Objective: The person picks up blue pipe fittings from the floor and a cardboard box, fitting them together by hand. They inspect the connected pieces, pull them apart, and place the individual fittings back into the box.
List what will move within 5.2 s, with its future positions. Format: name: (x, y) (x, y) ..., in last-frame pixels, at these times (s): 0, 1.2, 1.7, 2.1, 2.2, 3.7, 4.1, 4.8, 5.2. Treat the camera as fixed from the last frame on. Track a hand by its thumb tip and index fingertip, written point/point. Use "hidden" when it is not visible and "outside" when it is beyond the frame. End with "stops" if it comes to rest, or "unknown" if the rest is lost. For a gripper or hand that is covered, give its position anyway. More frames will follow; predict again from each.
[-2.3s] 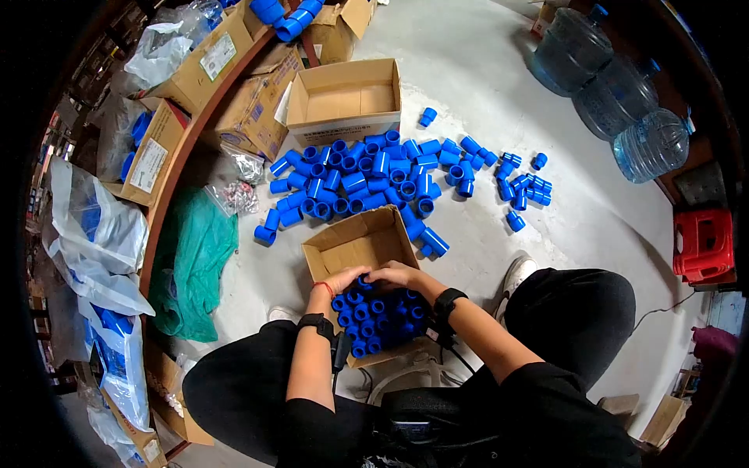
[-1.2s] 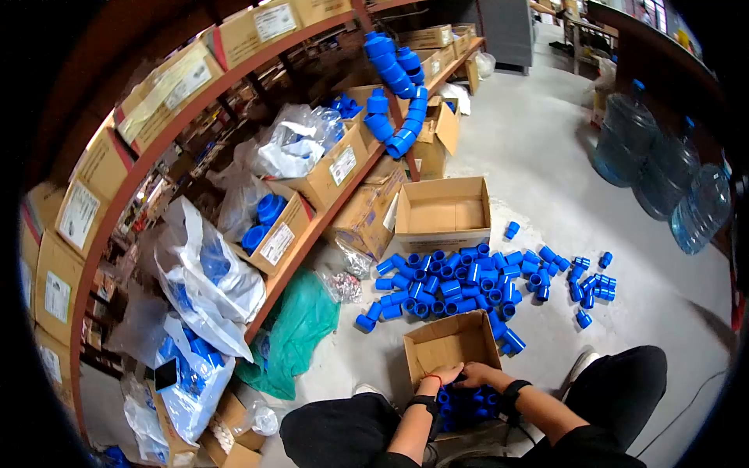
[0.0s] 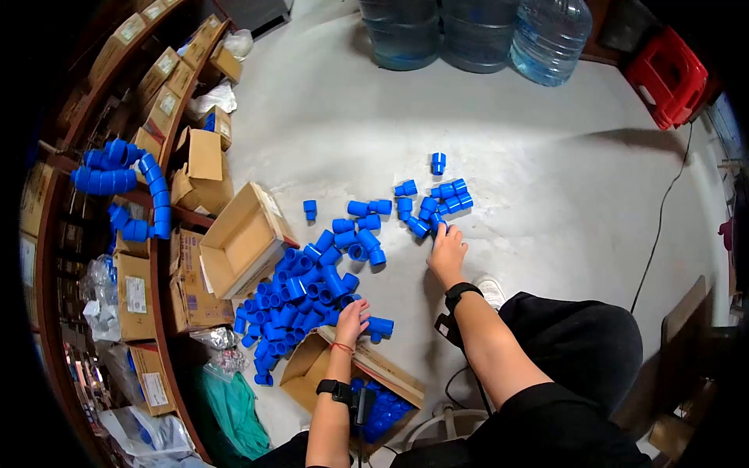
blue reducer pipe fitting: (418, 227) (400, 227) (364, 235) (181, 332) (167, 447) outside outside (276, 441) (327, 387)
left hand: (356, 300)/(365, 300) (362, 310)/(369, 310) (334, 317)/(345, 314) (259, 376)/(276, 364) (238, 424)/(255, 408) outside outside/(256, 460) (266, 448)/(275, 430) (335, 396)/(329, 380)
right hand: (438, 252)/(444, 231) (400, 240)/(414, 225) (360, 228)/(365, 233) (179, 347)/(173, 342) outside/(154, 454) outside outside/(250, 465) (275, 453)/(269, 423) (339, 362)/(344, 338)

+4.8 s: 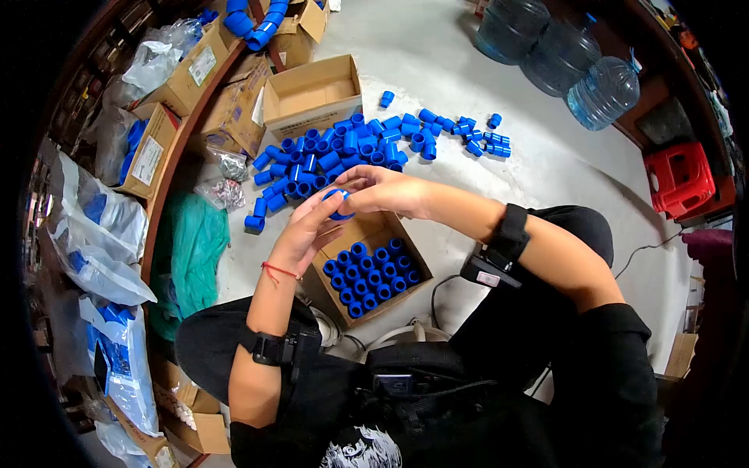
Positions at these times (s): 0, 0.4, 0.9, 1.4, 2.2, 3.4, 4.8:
blue reducer pipe fitting: (338, 204) (358, 221) (374, 239) (372, 242) (372, 242) hidden hidden
blue reducer pipe fitting: (428, 150) (428, 150) (428, 150) (428, 150) (428, 150) (441, 133) (342, 158)
left hand: (335, 196)/(343, 193) (371, 226)/(357, 220) (378, 243)/(373, 235) (374, 228)/(371, 233) (366, 223)/(367, 230) (354, 209)/(357, 221) (312, 147)/(358, 161)
right hand: (343, 206)/(338, 184) (393, 192)/(398, 182) (434, 211)/(438, 207) (436, 214)/(440, 209) (439, 170)/(442, 148) (442, 134)/(452, 134) (353, 158)/(341, 153)

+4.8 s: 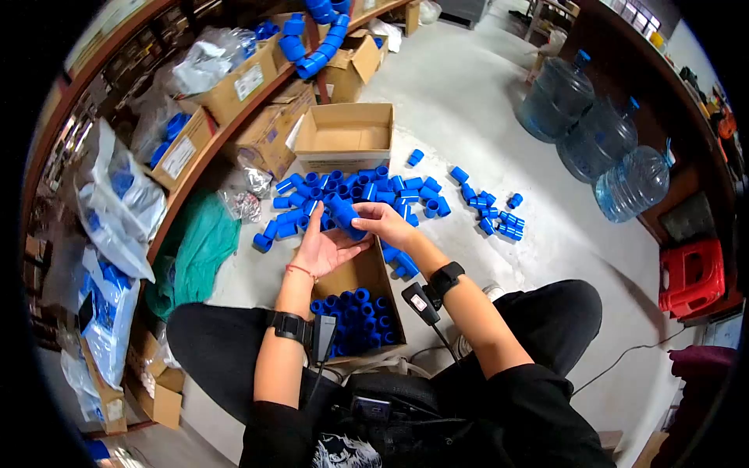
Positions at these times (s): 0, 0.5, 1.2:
blue reducer pipe fitting: (345, 216) (325, 256) (335, 237)
left hand: (318, 202)/(358, 224) (306, 235)/(330, 256) (310, 253)/(320, 256)
right hand: (353, 222)/(345, 212) (324, 266)/(321, 242) (337, 240)/(335, 230)

